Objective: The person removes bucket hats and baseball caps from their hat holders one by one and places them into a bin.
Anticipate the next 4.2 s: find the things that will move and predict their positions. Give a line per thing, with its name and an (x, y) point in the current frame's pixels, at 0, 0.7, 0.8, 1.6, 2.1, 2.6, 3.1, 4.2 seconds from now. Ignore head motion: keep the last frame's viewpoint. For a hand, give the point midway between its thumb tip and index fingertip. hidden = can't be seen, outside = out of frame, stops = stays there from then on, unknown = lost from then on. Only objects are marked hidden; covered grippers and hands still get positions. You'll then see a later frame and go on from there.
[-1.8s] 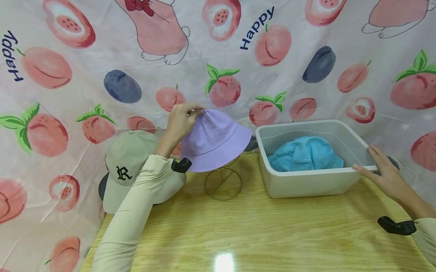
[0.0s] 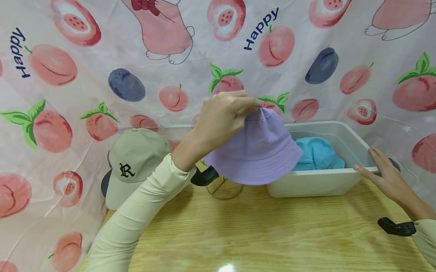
purple bucket hat: (255, 148) (299, 137) (302, 135) (320, 120) (323, 124) (320, 132) (318, 149) (320, 152)
left hand: (257, 107) (290, 86) (295, 85) (310, 77) (310, 87) (306, 101) (310, 129) (312, 145)

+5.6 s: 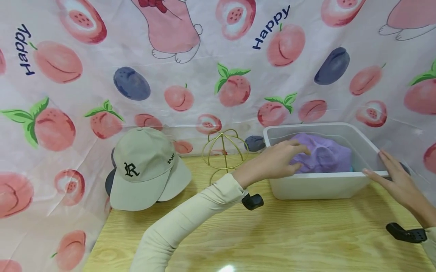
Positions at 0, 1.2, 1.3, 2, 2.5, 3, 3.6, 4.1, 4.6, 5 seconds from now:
left hand: (305, 160) (276, 161) (272, 161) (253, 161) (235, 160) (220, 156) (202, 152) (189, 148) (173, 143) (162, 138)

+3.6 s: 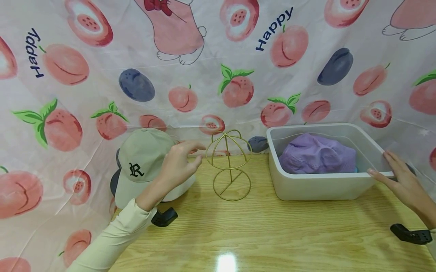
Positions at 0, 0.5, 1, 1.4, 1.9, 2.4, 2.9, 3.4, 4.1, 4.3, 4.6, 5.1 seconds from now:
khaki R SPORT baseball cap: (143, 165) (143, 165) (143, 165) (143, 165) (143, 165) (143, 165) (155, 167) (154, 167) (151, 163) (150, 160) (149, 154) (161, 143)
left hand: (205, 152) (193, 148) (177, 143) (167, 138) (154, 133) (154, 133) (153, 133) (151, 132) (140, 126) (137, 122) (134, 116) (135, 103)

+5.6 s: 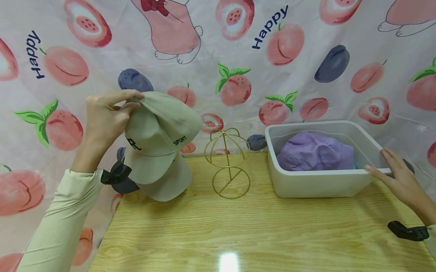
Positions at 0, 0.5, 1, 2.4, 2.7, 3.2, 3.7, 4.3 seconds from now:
khaki R SPORT baseball cap: (160, 134) (171, 132) (189, 134) (246, 121) (261, 117) (280, 111) (296, 107) (311, 107)
left hand: (143, 99) (151, 96) (170, 96) (229, 78) (242, 73) (262, 67) (275, 65) (288, 66)

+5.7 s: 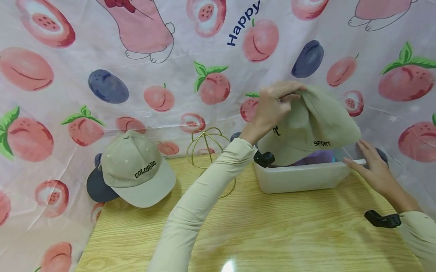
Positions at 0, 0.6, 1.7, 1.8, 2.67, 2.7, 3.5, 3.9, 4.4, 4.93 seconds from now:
khaki R SPORT baseball cap: (310, 127) (308, 133) (314, 140) (314, 140) (308, 144) (308, 144) (298, 144) stops
left hand: (301, 91) (299, 102) (306, 138) (305, 137) (297, 145) (296, 145) (296, 149) (291, 149) (280, 152) (269, 158)

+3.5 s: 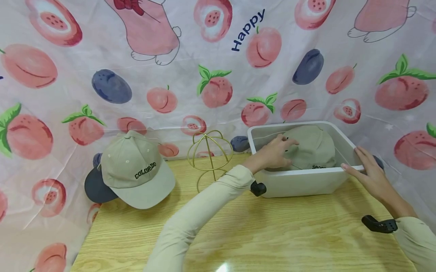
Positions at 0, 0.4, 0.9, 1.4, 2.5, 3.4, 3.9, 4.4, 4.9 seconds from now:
left hand: (296, 153) (292, 153) (281, 155) (271, 161) (246, 167) (218, 161) (206, 160) (190, 159) (177, 157)

